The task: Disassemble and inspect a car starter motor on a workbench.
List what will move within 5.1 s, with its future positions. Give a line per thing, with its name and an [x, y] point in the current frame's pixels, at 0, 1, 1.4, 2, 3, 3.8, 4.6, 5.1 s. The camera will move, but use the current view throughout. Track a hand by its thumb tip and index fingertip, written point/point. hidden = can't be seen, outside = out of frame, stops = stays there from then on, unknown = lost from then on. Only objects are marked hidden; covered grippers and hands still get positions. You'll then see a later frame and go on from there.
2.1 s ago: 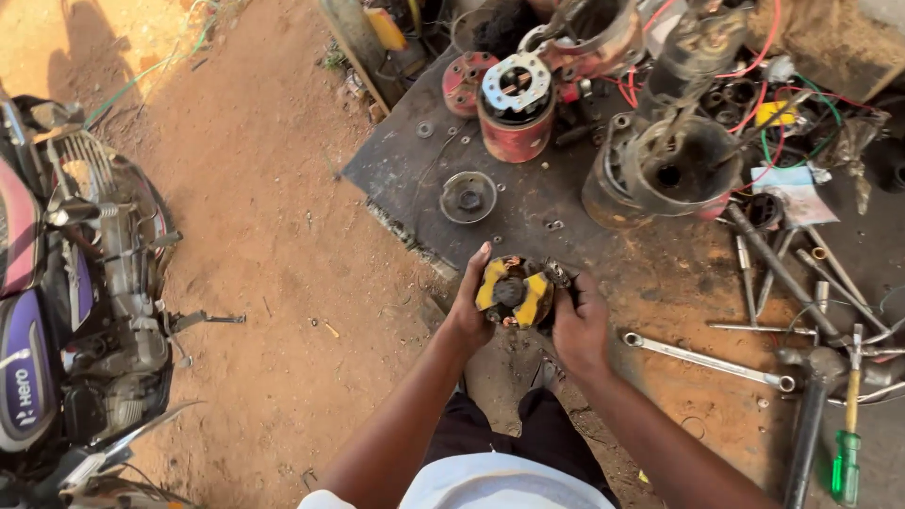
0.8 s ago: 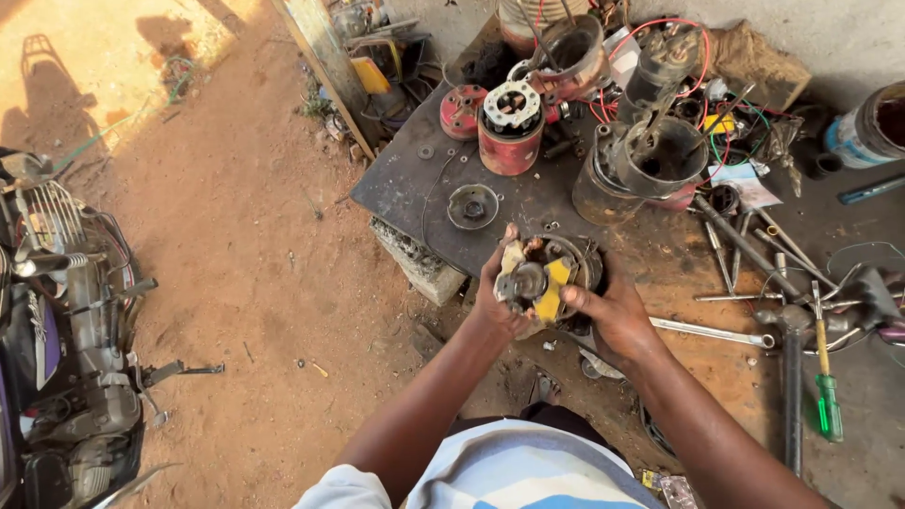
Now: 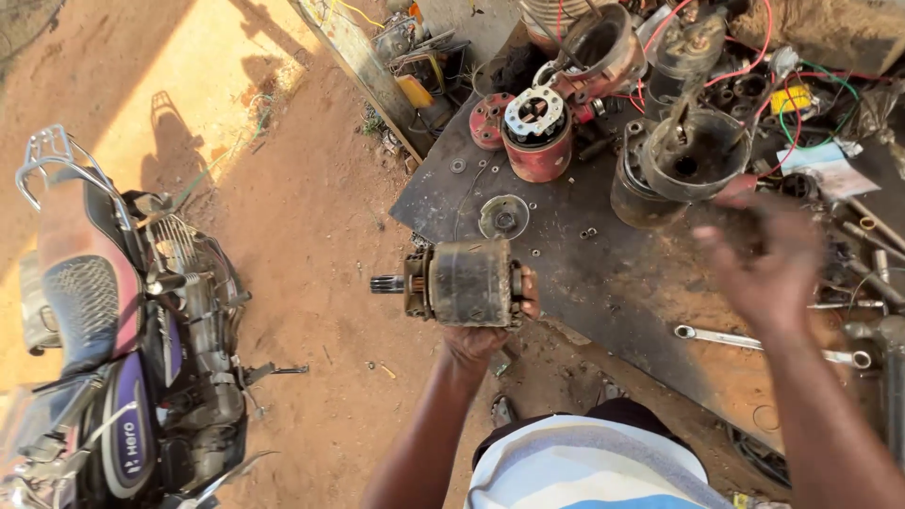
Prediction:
cylindrical starter motor with yellow brush plate: [464, 283] [494, 281] [466, 283] [502, 246] [370, 268] [465, 212] [513, 194] [524, 181]
round metal end cap: [503, 218] [503, 218] [503, 218] hidden [517, 221] [639, 284] [587, 230] [595, 212]
black greasy rag: [735, 229] [765, 237] stops
left hand: [451, 268]/[509, 259] [495, 251]/[547, 238] [449, 260]/[493, 225] [476, 230]/[547, 212] [304, 274]/[371, 229] [387, 222]/[471, 176] [433, 173]/[515, 155] [437, 157]/[539, 140]
right hand: [699, 244]/[751, 207] [595, 258]/[587, 234] [545, 302]/[539, 261] [567, 286]/[564, 245] [502, 250]/[534, 187] [624, 312]/[652, 248] [585, 280]/[558, 220] [605, 252]/[553, 240]

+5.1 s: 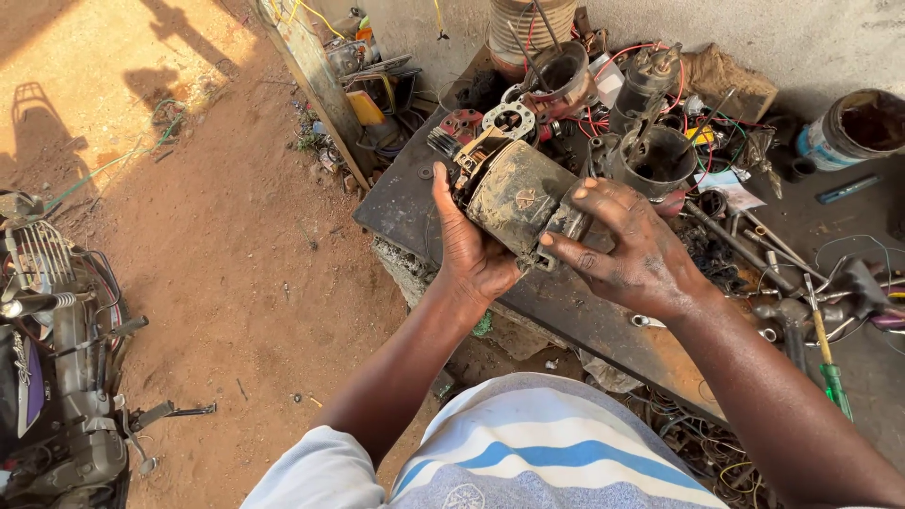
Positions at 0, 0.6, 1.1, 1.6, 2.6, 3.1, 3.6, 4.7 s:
cylindrical starter motor with yellow brush plate: [512, 195] [514, 223] [554, 237] [498, 302] [493, 306] [498, 325] [500, 387] [447, 382]
round metal end cap: [566, 229] [560, 258] [610, 269] hidden hidden hidden hidden [461, 350]
ball-peen hammer with dark handle: [795, 346] [795, 346] [795, 346] [795, 346] [763, 323] [802, 301] [754, 313] [505, 265]
left hand: [435, 168]/[523, 162] [444, 194]/[525, 189] [489, 224]/[526, 208] [510, 316]/[486, 272] [477, 275]/[482, 287] [477, 288]/[512, 313] [477, 350]/[517, 364] [417, 379]/[456, 361]
right hand: [578, 261]/[542, 245] [541, 304]/[563, 232] [577, 310]/[632, 197] [544, 283]/[519, 284] [741, 358]/[754, 366] [756, 346]/[738, 349] [731, 366]/[708, 373] [550, 265]/[571, 307]

